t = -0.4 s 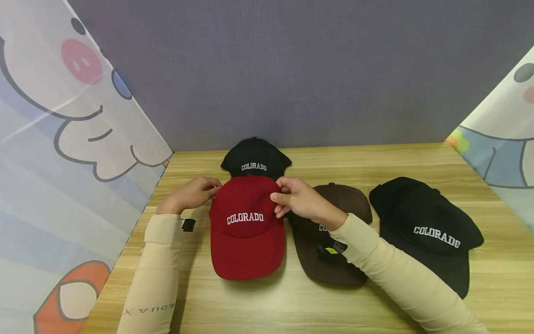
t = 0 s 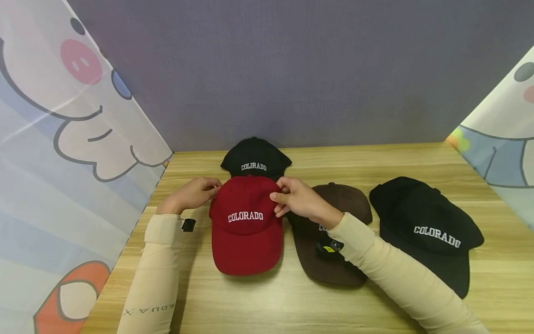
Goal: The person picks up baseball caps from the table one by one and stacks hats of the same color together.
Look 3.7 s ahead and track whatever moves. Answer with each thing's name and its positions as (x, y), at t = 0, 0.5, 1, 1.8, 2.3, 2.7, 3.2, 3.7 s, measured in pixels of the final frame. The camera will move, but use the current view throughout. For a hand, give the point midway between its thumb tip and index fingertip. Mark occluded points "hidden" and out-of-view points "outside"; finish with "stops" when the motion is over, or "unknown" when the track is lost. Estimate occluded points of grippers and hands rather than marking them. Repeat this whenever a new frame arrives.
red Colorado baseball cap: (247, 224) (247, 224) (248, 227) (248, 230) (249, 231) stops
left hand: (216, 194) (213, 194) (213, 194) (208, 205) (206, 209) (216, 198) (245, 200) (246, 201)
right hand: (271, 199) (270, 200) (270, 204) (270, 206) (269, 206) (267, 202) (267, 205) (304, 193)

